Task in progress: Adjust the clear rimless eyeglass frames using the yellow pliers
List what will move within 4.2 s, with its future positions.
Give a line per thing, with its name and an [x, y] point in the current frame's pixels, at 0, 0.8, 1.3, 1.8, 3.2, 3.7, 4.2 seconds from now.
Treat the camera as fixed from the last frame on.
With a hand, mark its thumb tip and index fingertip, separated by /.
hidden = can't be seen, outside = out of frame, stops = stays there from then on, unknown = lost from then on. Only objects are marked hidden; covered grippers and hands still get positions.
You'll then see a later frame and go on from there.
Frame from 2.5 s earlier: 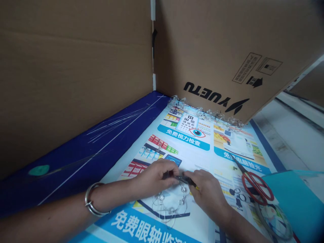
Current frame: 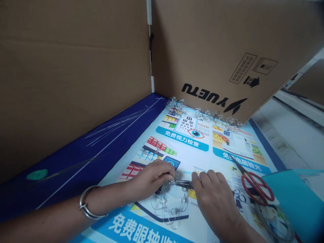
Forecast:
left hand: [173, 175]/[172, 181] [172, 178]/[174, 183] [173, 178]/[173, 183] [172, 180]/[173, 186] [171, 181]/[172, 186] stops
right hand: [200, 184]/[193, 174] [200, 187]/[193, 181] [198, 186]/[193, 183] [197, 188]/[192, 184] [198, 189]/[193, 187] stops

